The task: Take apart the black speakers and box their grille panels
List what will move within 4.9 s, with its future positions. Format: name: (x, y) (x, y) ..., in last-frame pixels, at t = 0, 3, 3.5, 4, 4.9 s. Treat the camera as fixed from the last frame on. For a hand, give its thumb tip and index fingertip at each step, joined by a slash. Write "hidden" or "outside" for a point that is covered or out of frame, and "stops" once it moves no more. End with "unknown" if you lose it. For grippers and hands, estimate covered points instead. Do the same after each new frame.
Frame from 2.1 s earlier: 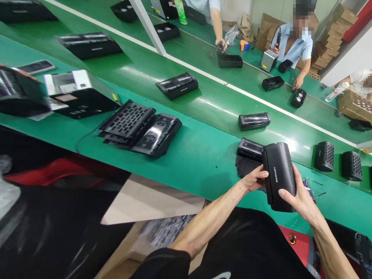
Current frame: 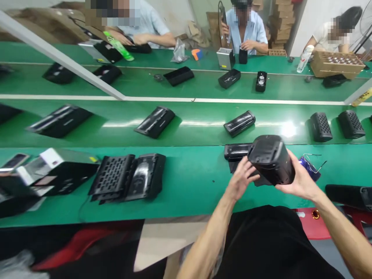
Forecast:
black speaker with white logo: (271, 160) (302, 125) stops
black perforated grille panel: (112, 174) hidden (242, 189) (244, 188) (247, 185)
black mesh cloth: hidden (272, 178) (267, 172) (267, 172) (262, 183)
right hand: (274, 185)/(281, 150) (277, 177)/(282, 179) (266, 176)/(271, 170) (271, 171)/(273, 172) (277, 171)/(282, 161)

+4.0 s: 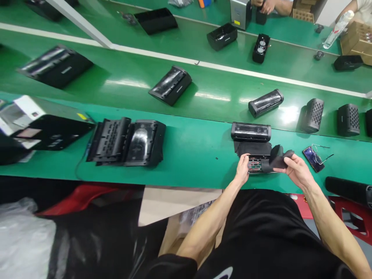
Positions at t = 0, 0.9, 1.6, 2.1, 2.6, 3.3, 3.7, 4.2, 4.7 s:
black perforated grille panel: (249, 170) (252, 168) (263, 171) (263, 170) (264, 170) (263, 168) (263, 167) (264, 165) (266, 158)
black mesh cloth: (277, 159) (267, 167) (265, 172) (263, 171) (264, 171) (263, 169) (264, 168) (264, 166) (266, 159)
right hand: (284, 158)/(284, 160) (284, 158)/(289, 150) (280, 168)/(282, 169) (277, 171)/(282, 170) (278, 166)/(282, 170) (276, 165)/(281, 169) (278, 163)/(281, 167) (279, 159)/(281, 165) (283, 150)/(283, 155)

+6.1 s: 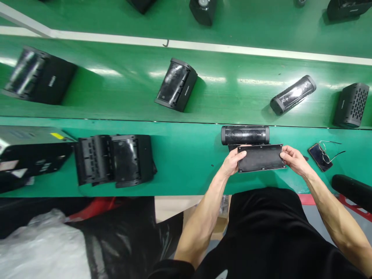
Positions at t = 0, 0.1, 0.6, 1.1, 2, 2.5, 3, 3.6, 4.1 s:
black speaker with white logo: (293, 95) (293, 95) (293, 95) (296, 95) (299, 164) (268, 166) (271, 160) (277, 153) (276, 165)
black perforated grille panel: (261, 158) (261, 158) (261, 161) (245, 157) (257, 168) (249, 177) hidden hidden hidden
black mesh cloth: (262, 159) (262, 159) (262, 162) (246, 157) (258, 167) hidden hidden hidden hidden
left hand: (247, 152)/(251, 148) (246, 152)/(251, 148) (238, 139)/(255, 147) (234, 143)/(257, 150) (240, 171)/(263, 152) (249, 186)/(262, 157) (256, 174)/(264, 151) (273, 181)/(258, 140) (267, 182)/(261, 150)
right hand: (281, 154)/(282, 154) (281, 153)/(282, 154) (281, 153)/(280, 154) (292, 97)/(290, 99) (302, 182)/(313, 133) (269, 185)/(286, 139) unknown

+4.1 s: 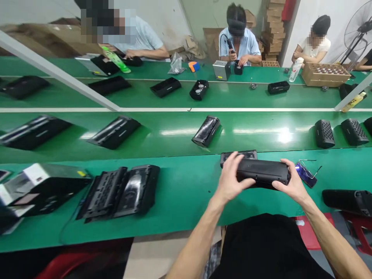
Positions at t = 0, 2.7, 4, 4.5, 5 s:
black speaker with white logo: (263, 173) (297, 130) stops
black perforated grille panel: hidden (105, 191) (206, 200) (190, 206) (248, 197)
black perforated grille panel: hidden hidden hidden (210, 188) (201, 190)
black perforated grille panel: hidden hidden hidden (216, 182) (211, 189)
left hand: (255, 181)/(249, 158) (95, 198)/(94, 197) (193, 203)/(184, 203) (170, 210)/(161, 216) (238, 187)/(234, 187)
right hand: (272, 180)/(280, 160) (292, 189)/(297, 189) (287, 179)/(290, 184) (291, 175)/(295, 176) (289, 168)/(297, 180)

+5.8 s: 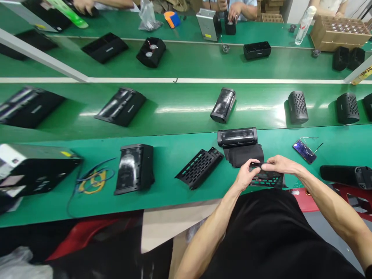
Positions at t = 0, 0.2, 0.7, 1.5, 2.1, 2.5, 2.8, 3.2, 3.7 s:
black perforated grille panel: (266, 177) (265, 174) (264, 176) (263, 173) (262, 174) (263, 175) (263, 174) (262, 173) (262, 171)
black mesh cloth: (269, 169) (281, 175) (269, 179) (263, 174) (263, 175) (264, 175) (264, 175) (263, 174) (262, 171)
left hand: (263, 169)/(258, 163) (258, 167)/(254, 163) (255, 162)/(258, 164) (247, 172)/(250, 163) (248, 169)/(247, 164) (250, 167)/(247, 164) (249, 167)/(247, 163) (248, 167)/(247, 162) (246, 165)/(247, 159)
right hand: (262, 166)/(274, 170) (276, 174)/(282, 172) (261, 176)/(272, 175) (275, 168)/(280, 171) (276, 171)/(280, 172) (278, 168)/(281, 172) (278, 167)/(281, 171) stops

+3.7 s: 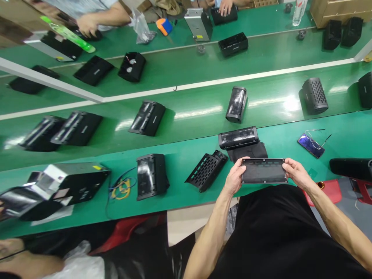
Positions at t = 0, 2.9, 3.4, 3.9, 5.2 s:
black speaker with white logo: (237, 104) (263, 149) (253, 153) (255, 150) (274, 167)
black perforated grille panel: (264, 170) (243, 159) (242, 161) hidden hidden
black mesh cloth: (264, 171) (244, 159) hidden hidden hidden
left hand: (247, 166)/(248, 159) (234, 160)/(253, 153) (236, 162)/(251, 147) (242, 157)/(248, 145) (267, 190)/(263, 156)
right hand: (282, 164)/(285, 168) (262, 161)/(272, 125) (251, 162)/(259, 131) (257, 170)/(266, 134) (280, 175)/(281, 149)

